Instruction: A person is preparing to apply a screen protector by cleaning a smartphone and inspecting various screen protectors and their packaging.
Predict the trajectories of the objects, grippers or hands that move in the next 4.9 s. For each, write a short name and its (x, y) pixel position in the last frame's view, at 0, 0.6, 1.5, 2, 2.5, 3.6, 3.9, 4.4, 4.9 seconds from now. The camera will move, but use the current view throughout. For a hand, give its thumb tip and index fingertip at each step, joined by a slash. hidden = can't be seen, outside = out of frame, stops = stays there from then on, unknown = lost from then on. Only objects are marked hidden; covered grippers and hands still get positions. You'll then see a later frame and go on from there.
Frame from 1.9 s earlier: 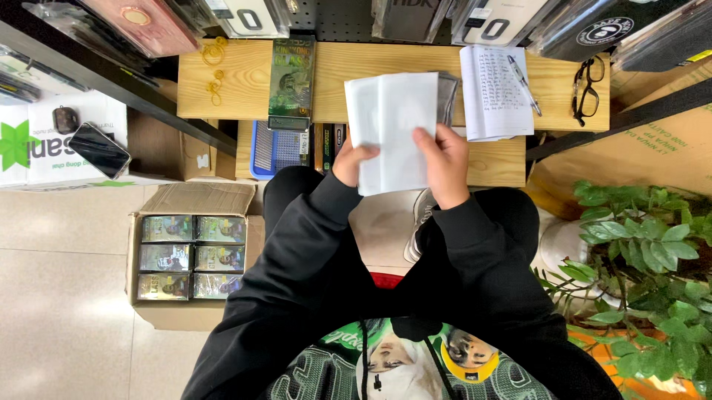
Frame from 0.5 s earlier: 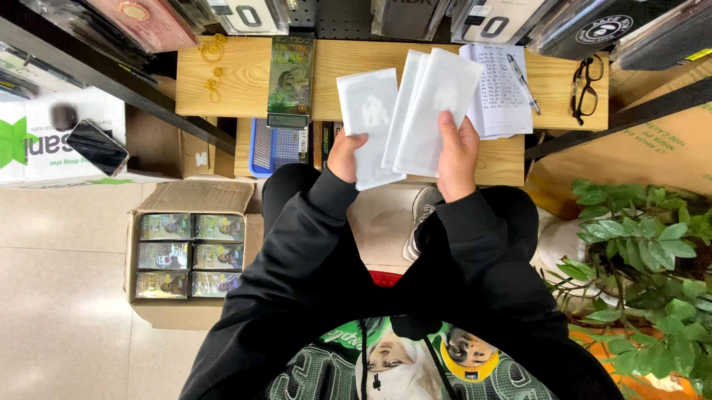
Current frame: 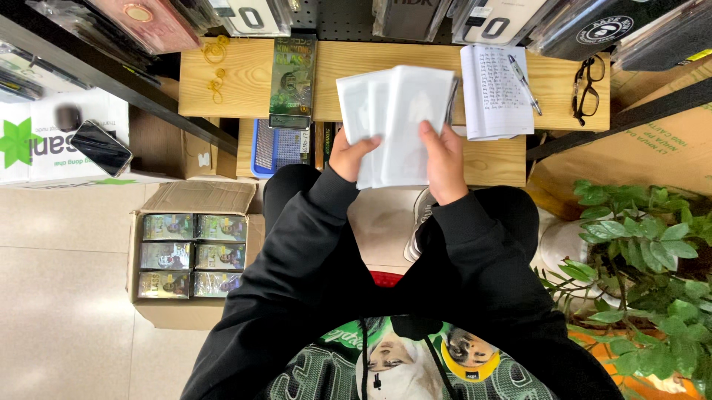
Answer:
stack of white sleeved screen protectors: (396, 126) (398, 124) (385, 81) (380, 77) (380, 92) (385, 185) (361, 198) (366, 198) (405, 168)
green and black screen protector box: (293, 78) (293, 78) (293, 78) (293, 78) (293, 78) (361, 103) (362, 119) (355, 120) (346, 115)
left hand: (379, 137)/(377, 114) (376, 132)/(375, 116) (379, 100)/(375, 76) (402, 98)/(357, 59) (404, 115)/(371, 83) (344, 135)/(364, 138) (337, 131)/(358, 138) (354, 147)/(337, 115) (337, 147)/(331, 116)
right hand: (427, 117)/(419, 116) (428, 114)/(428, 111) (391, 98)/(394, 87) (382, 100)/(392, 76) (387, 129)/(390, 129) (376, 189)/(379, 181) (369, 198)/(366, 183) (373, 191)/(371, 181) (390, 179)/(392, 168)

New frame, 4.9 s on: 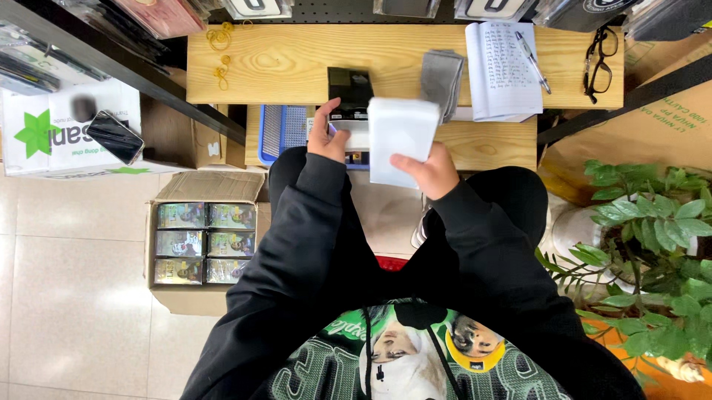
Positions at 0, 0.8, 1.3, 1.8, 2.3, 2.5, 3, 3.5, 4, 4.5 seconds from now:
stack of white sleeved screen protectors: (402, 140) (392, 67) (399, 55) stops
green and black screen protector box: (349, 98) (328, 84) (341, 87) (341, 84) (340, 77) (310, 72) (301, 57) stops
white paper sleeve with logo: hidden hidden hidden hidden (354, 137) (352, 139) (422, 86) (377, 107) (345, 116) (366, 130)
left hand: (341, 130)/(334, 98) (320, 125)/(313, 98) (338, 119)/(335, 99) (344, 122)/(344, 103) (330, 123)/(339, 102) (301, 103)/(314, 94) (281, 85)/(258, 66) (347, 95)/(365, 70) (288, 97)/(357, 68) (328, 93)/(394, 93)
right hand: (392, 158)/(394, 147) (398, 79)/(418, 53) (353, 131)/(358, 122) (363, 125)/(363, 124) (365, 138)/(357, 136) (384, 151)/(370, 150) (443, 101)/(444, 95) (393, 133)/(390, 127) (395, 106)/(387, 112) (401, 107)/(392, 110)

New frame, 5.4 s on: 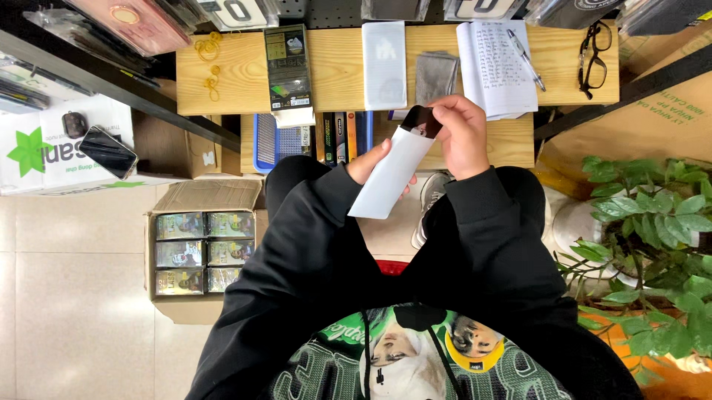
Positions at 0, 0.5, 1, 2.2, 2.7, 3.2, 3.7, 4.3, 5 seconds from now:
white paper sleeve with logo: (390, 172) (404, 138) (352, 81) (317, 84) stops
black screen protector with gorilla print: (421, 122) (437, 103) (472, 113) (408, 155) (388, 140) (398, 152) (353, 126) (366, 130) (357, 126)
left hand: (390, 141)/(418, 163) (411, 168)/(397, 116) (361, 79)/(325, 63) (375, 133)/(427, 148) (361, 128)/(397, 116) (376, 136)/(401, 117) (321, 111)/(361, 97) (337, 119)/(370, 105) (326, 112)/(362, 107)
right hand: (435, 108)/(433, 109) (457, 99)/(449, 66) (534, 75)/(487, 55) (440, 101)/(413, 91) (412, 140)/(414, 90) (412, 138)/(407, 90) (361, 196)/(338, 158) (362, 189)/(342, 152) (368, 191)/(352, 147)

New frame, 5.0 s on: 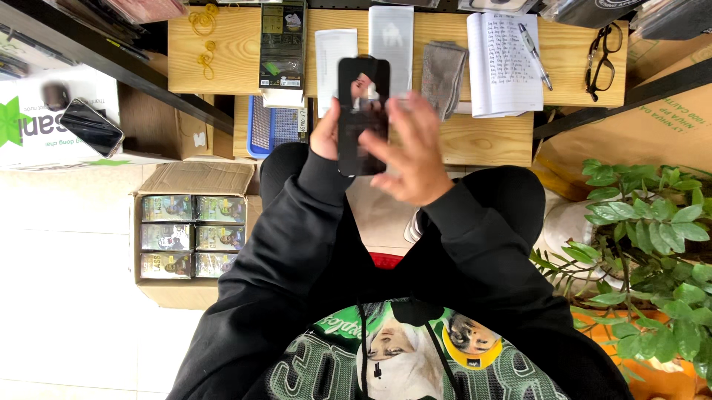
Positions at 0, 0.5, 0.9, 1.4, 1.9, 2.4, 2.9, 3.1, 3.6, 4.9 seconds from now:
black screen protector with gorilla print: (363, 116) (374, 124) (392, 142) (391, 149) (387, 138) (368, 126) (333, 99) (329, 98) (345, 107) (389, 130)
left hand: (331, 98)/(369, 95) (340, 101)/(389, 90) (371, 123)/(408, 117) (385, 131)/(415, 118) (360, 119)/(394, 105) (341, 109)/(372, 101) (302, 94)/(332, 72) (296, 92)/(314, 67) (319, 91)/(353, 76) (383, 134)/(372, 84)
right hand: (371, 184)/(358, 138) (363, 182)/(341, 143) (399, 156)/(384, 106) (397, 155)/(391, 103) (422, 130)/(428, 80) (404, 158)/(394, 104) (381, 188)/(370, 142) (384, 188)/(368, 153) (355, 197)/(350, 161) (406, 163)/(390, 119)

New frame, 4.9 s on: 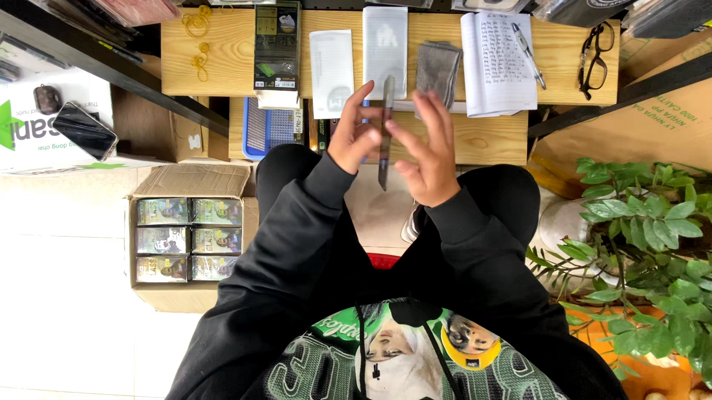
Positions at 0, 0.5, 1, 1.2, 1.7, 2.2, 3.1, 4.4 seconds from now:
black screen protector with gorilla print: (386, 131) (407, 142) (442, 151) (438, 152) (421, 154) (368, 132) (370, 142) (380, 173)
grey cleaning cloth: (437, 73) (437, 73) (437, 73) (437, 73) (437, 73) (439, 73) (431, 137) (417, 118)
left hand: (380, 135)/(369, 86) (418, 178)/(398, 97) (361, 114)/(356, 94) (378, 124)/(382, 122) (381, 134)/(449, 163) (335, 114)/(388, 102) (349, 124)/(389, 109) (365, 136)/(394, 128)
right hand: (403, 164)/(387, 120) (434, 131)/(424, 92) (495, 115)/(445, 92) (491, 114)/(443, 92) (467, 109)/(432, 93) (429, 84)/(448, 69) (437, 109)/(448, 99) (394, 144)/(382, 125)

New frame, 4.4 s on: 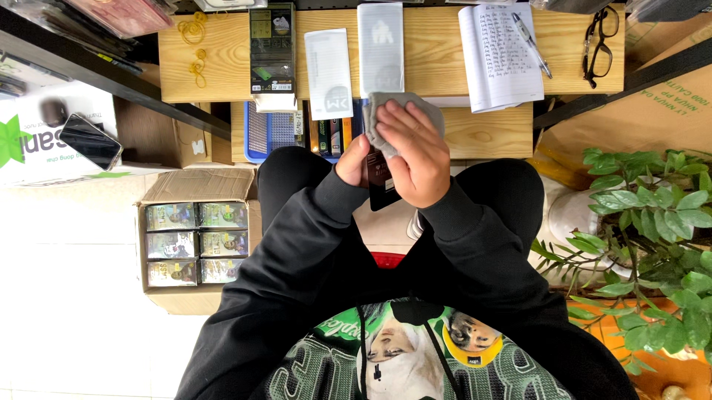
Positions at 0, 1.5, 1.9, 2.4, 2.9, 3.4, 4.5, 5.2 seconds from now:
black screen protector with gorilla print: (379, 172) (358, 133) (349, 128) (395, 178) (382, 153) (346, 120) (348, 113) (330, 139)
grey cleaning cloth: (400, 120) (386, 150) (381, 158) (412, 122) (394, 137) (357, 189) (376, 144) (428, 151)
left hand: (362, 136)/(391, 126) (325, 121)/(368, 94) (318, 121)/(359, 95) (389, 140)/(404, 119) (372, 134)/(396, 119) (318, 107)/(364, 90) (328, 115)/(361, 88) (292, 120)/(336, 126)
right hand: (389, 143)/(376, 125) (385, 137)/(403, 135) (376, 144)/(392, 140) (409, 110)/(422, 109) (390, 127)/(398, 124) (352, 183)/(356, 183) (373, 169)/(369, 161) (443, 116)/(436, 113)

